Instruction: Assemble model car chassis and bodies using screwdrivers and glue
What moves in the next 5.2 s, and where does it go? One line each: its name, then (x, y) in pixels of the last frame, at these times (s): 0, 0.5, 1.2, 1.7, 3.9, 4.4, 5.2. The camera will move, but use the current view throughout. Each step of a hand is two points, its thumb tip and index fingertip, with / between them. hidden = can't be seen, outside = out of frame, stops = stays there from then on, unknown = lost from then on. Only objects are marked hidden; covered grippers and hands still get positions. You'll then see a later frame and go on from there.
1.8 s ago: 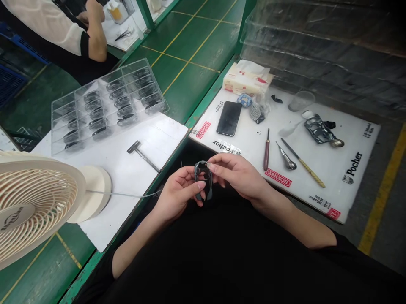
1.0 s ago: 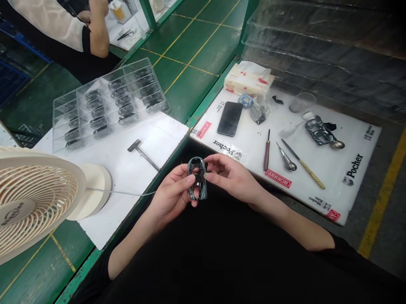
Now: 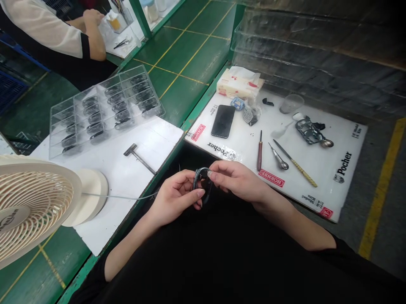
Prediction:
dark gray model car body: (308, 131) (308, 131) (308, 131) (308, 131) (308, 131) (308, 131) (324, 118)

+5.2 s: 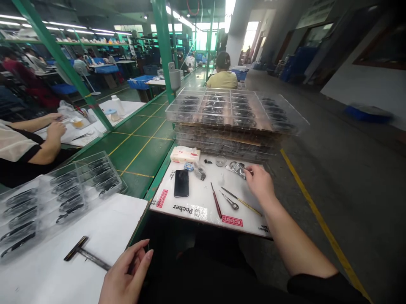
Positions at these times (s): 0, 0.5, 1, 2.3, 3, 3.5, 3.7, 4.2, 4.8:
dark gray model car body: (238, 170) (156, 279) (144, 302) (140, 302) outside outside outside outside (147, 280)
left hand: (152, 252)/(146, 244) outside/(148, 238) outside/(143, 264) outside/(132, 267) outside/(134, 276) outside/(137, 274) outside/(136, 272) outside/(138, 266) outside/(132, 255)
right hand: (243, 168)/(244, 171) (172, 260)/(167, 265) (160, 281)/(154, 288) (156, 279)/(152, 283) (159, 285)/(152, 280) (159, 280)/(149, 283) (159, 277)/(149, 279) (160, 273)/(151, 276) (160, 282)/(167, 283)

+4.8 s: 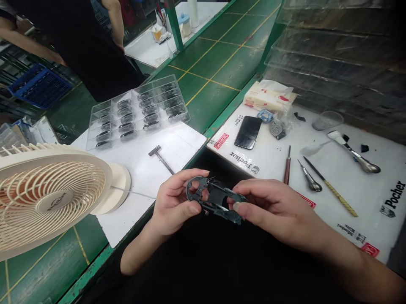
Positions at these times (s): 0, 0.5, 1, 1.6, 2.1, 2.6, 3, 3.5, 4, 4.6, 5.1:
dark gray model car body: (215, 199) (214, 202) (215, 190) (213, 178) (214, 181) (230, 188) (228, 190) (228, 192) (229, 191) (229, 184) (227, 182)
left hand: (200, 213)/(205, 174) (211, 239)/(214, 178) (211, 202)/(210, 177) (220, 188)/(217, 161) (211, 188)/(219, 169) (212, 183)/(230, 190) (219, 186)/(229, 192) (221, 188)/(228, 195) (224, 194)/(227, 195) (229, 201)/(227, 198) (227, 198)/(226, 196)
right hand: (231, 209)/(230, 211) (225, 209)/(227, 211) (233, 195)/(229, 202) (223, 191)/(225, 186) (233, 191)/(231, 175) (234, 170)/(231, 168) (234, 174)/(230, 169) (234, 177)/(230, 172) (235, 176)/(230, 170) (225, 185)/(226, 171) (224, 180)/(225, 171)

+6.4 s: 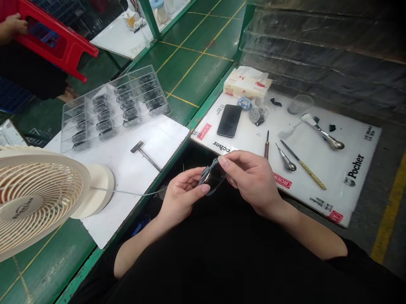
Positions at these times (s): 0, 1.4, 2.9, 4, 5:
left hand: (210, 188)/(206, 169) (200, 173)/(204, 171) (205, 180)/(202, 174) (204, 178)/(199, 171) (211, 180)/(200, 183)
right hand: (219, 158)/(218, 164) (213, 161)/(213, 165) (214, 163)/(213, 168) (214, 162)/(212, 164) (208, 167)/(211, 168)

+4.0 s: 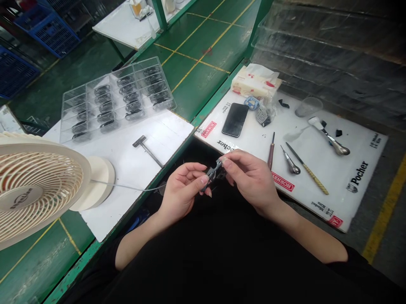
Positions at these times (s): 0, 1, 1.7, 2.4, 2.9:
dark gray model car body: (214, 175) (217, 172) (214, 173) (216, 173) (222, 195)
left hand: (210, 177)/(205, 170) (218, 180)/(206, 183) (216, 185)/(213, 173) (219, 185)/(215, 171) (220, 199)/(228, 184)
right hand: (222, 162)/(219, 164) (214, 166)/(218, 168) (221, 156)/(223, 170) (225, 156)/(226, 170) (226, 177)/(216, 181)

